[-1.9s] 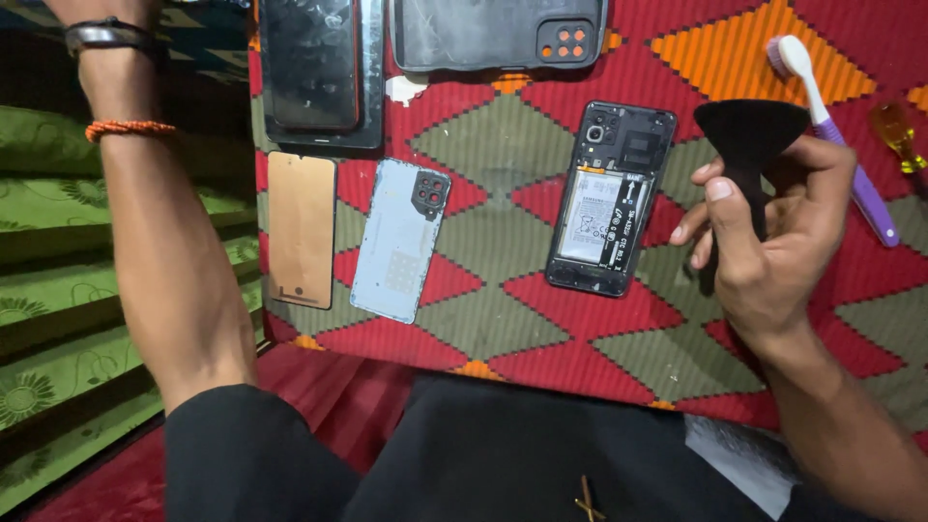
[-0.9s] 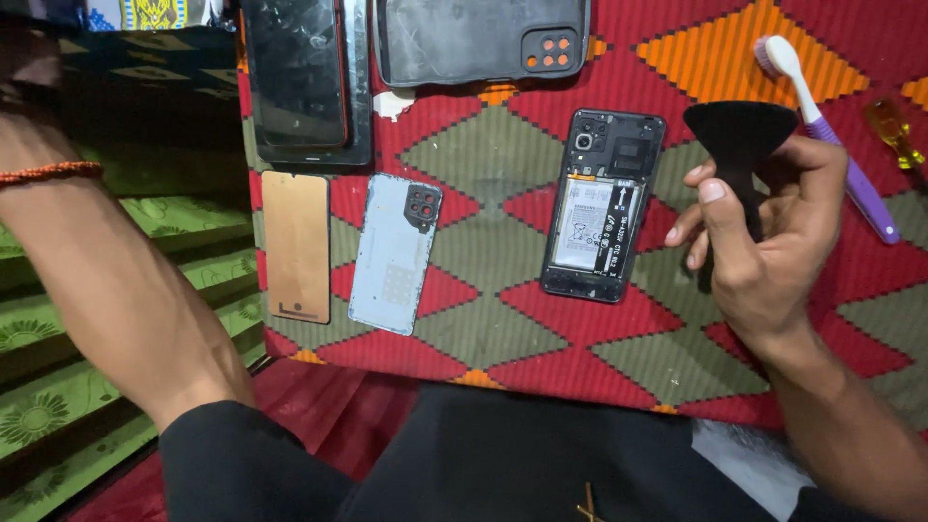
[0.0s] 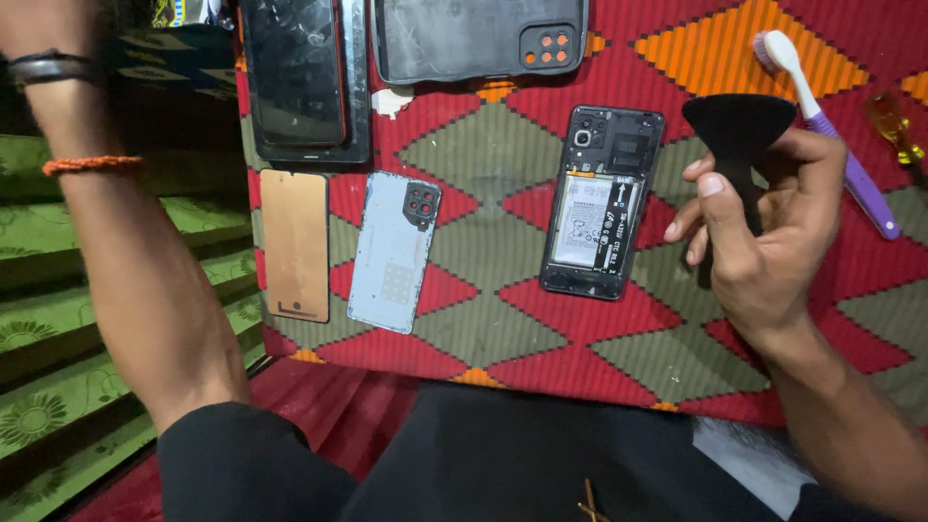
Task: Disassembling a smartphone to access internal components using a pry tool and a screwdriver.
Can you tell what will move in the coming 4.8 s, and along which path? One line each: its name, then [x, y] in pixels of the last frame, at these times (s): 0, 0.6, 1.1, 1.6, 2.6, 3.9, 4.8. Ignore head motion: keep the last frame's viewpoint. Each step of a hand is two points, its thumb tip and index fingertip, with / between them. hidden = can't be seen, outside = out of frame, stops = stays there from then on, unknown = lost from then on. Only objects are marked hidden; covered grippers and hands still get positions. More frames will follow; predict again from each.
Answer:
opened black smartphone body: [600, 203] [600, 203] [607, 205] [599, 213] [624, 212] [642, 197] [587, 177]
black pry tool: [735, 170] [753, 170] [719, 177] [702, 189] [734, 179] [758, 190] [726, 181]
right hand: [711, 172]/[756, 152] [728, 176]/[769, 150] [699, 191]/[724, 160] [685, 200]/[707, 172] [673, 195]/[697, 141] [683, 197]/[709, 146] [736, 163]/[768, 170]

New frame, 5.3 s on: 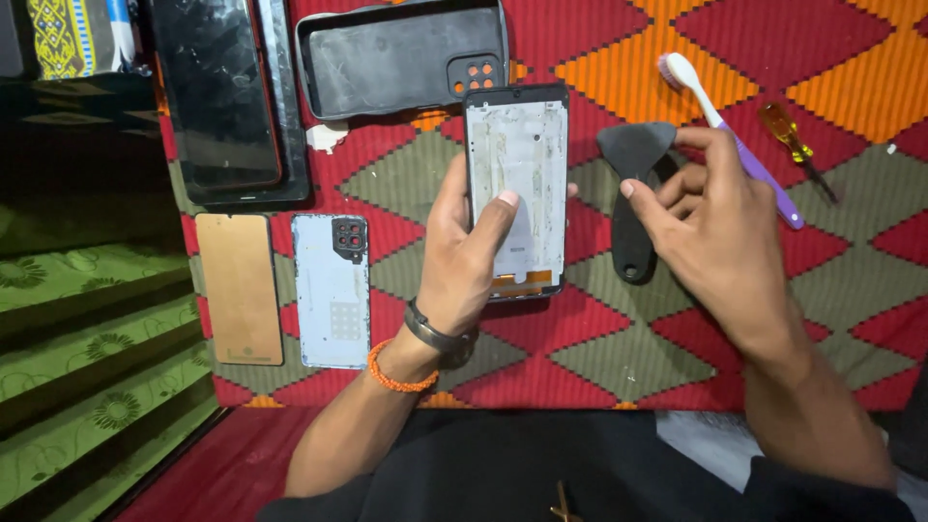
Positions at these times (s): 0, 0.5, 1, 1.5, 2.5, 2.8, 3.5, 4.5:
opened black smartphone body: [518, 193] [526, 197] [528, 202] [532, 200] [539, 206] [540, 207] [523, 202] [522, 211]
left hand: [513, 192]/[515, 144] [511, 211]/[522, 148] [502, 212]/[521, 167] [511, 227]/[518, 159] [521, 224]/[524, 155] [528, 206]/[527, 145] [509, 187]/[498, 142] [517, 192]/[468, 136]
right hand: [630, 190]/[671, 145] [628, 196]/[661, 188] [589, 224]/[592, 226] [576, 237]/[573, 241] [579, 236]/[575, 240] [582, 236]/[577, 242] [620, 207]/[636, 165] [620, 214]/[669, 195]

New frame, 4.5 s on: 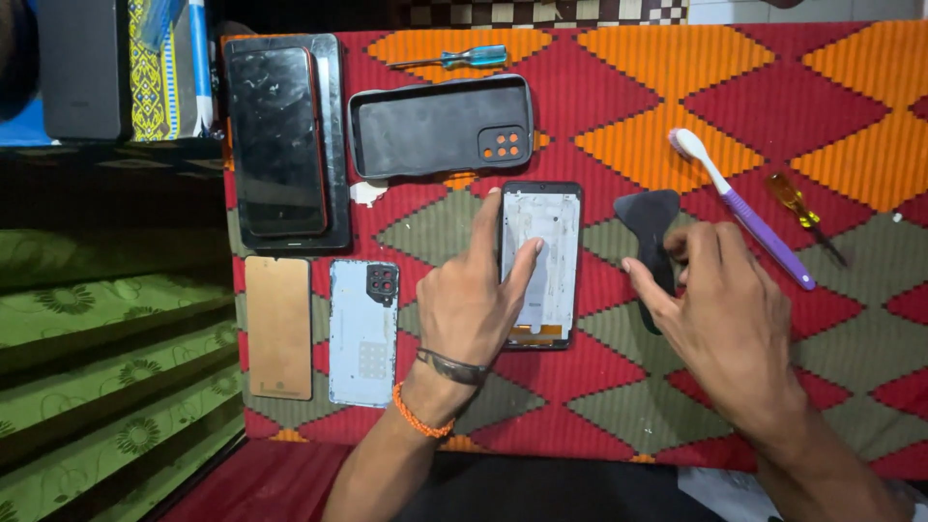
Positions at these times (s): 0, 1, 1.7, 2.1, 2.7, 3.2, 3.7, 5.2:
opened black smartphone body: [539, 265] [546, 266] [547, 269] [518, 266] [520, 277] [528, 274] [541, 273] [551, 277]
left hand: [535, 247]/[492, 197] [596, 292]/[499, 200] [589, 301]/[516, 213] [523, 293]/[506, 235] [516, 288]/[503, 255] [521, 291]/[482, 231] [529, 293]/[492, 232] [584, 308]/[521, 228]

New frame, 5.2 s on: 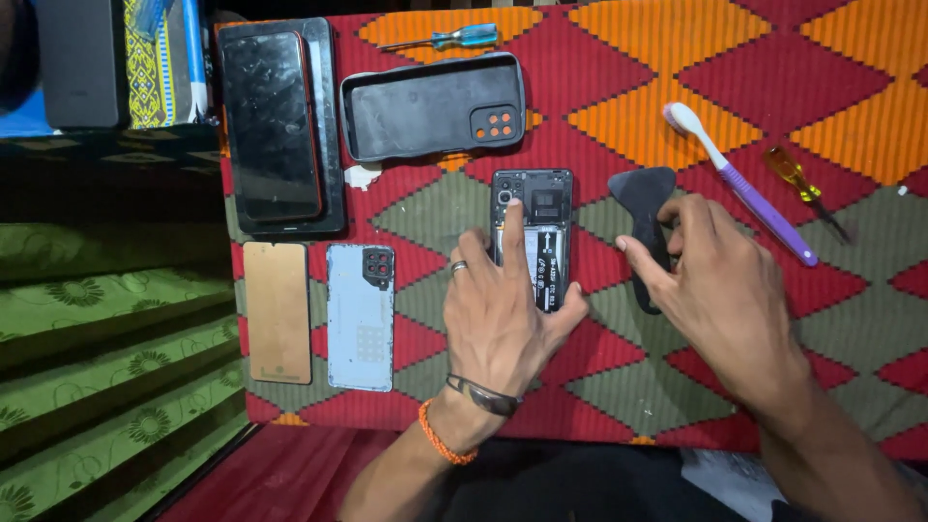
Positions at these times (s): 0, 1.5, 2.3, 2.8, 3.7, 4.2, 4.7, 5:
left hand: [576, 287]/[510, 206] [584, 280]/[517, 207] [586, 280]/[511, 205] [588, 278]/[507, 197] [478, 250]/[528, 197] [521, 250]/[564, 224] [495, 267]/[487, 309] [485, 275]/[504, 297]
right hand: [626, 251]/[666, 226] [627, 248]/[666, 223] [627, 249]/[666, 222] [626, 249]/[666, 222] [628, 249]/[668, 224] [687, 248]/[674, 288] [697, 249]/[638, 241] [700, 239]/[665, 241]

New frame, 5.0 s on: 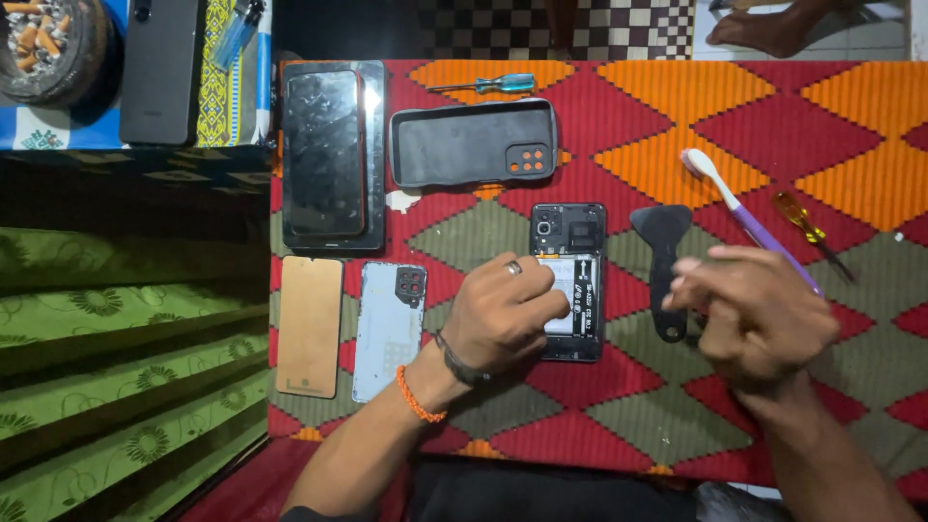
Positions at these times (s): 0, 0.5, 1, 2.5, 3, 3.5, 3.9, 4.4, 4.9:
yellow-handled screwdriver: [812, 233] [812, 233] [814, 224] [642, 319] [643, 314] [736, 265] [663, 190] [643, 196] [642, 194]
left hand: [522, 294]/[541, 315] [609, 346]/[623, 263] [607, 345]/[623, 264] [623, 329]/[620, 313] [623, 328]/[622, 301] [577, 283]/[579, 246] [576, 283]/[583, 240] stops
right hand: [725, 268]/[692, 268] outside [799, 236]/[818, 205] [646, 334]/[669, 309] [650, 332]/[681, 295] [739, 270]/[804, 248] [668, 198]/[708, 165] [644, 204]/[680, 181] [642, 202]/[677, 180]

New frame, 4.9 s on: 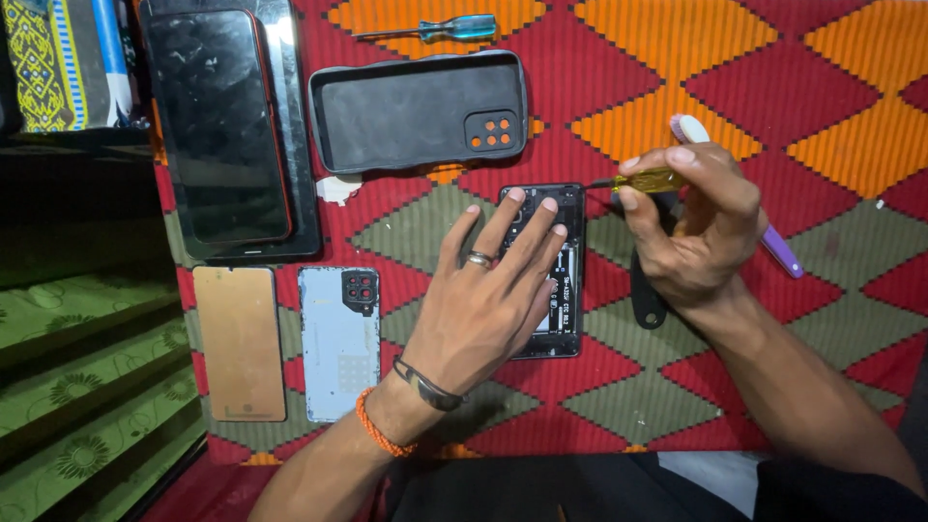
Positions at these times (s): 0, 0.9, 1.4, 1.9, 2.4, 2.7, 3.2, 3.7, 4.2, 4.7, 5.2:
black pry tool: [641, 268] [641, 268] [641, 268] [641, 268] [641, 268] [641, 268] [641, 268] [641, 268] [650, 294] [658, 314] [655, 411]
yellow-handled screwdriver: [634, 181] [617, 188] [620, 195] [624, 189] [622, 190] [621, 189] [619, 187] [619, 190] [625, 190] [632, 190] [635, 181]
left hand: [551, 278]/[561, 227] [552, 276]/[564, 227] [557, 276]/[568, 228] [557, 277]/[568, 229] [559, 278]/[568, 230] [559, 277]/[570, 229] [556, 275]/[568, 228] [558, 277]/[567, 230] [626, 332]/[656, 296] [635, 316]/[650, 289] [592, 409]/[603, 398]
right hand: [630, 185]/[677, 165] [613, 183]/[653, 179] [621, 207]/[660, 201] [624, 197]/[659, 186] [617, 203]/[650, 189] [621, 199]/[653, 185] [621, 196]/[650, 182] [621, 200]/[649, 182] [581, 210]/[604, 195] [595, 199]/[625, 182] [598, 194]/[639, 173]

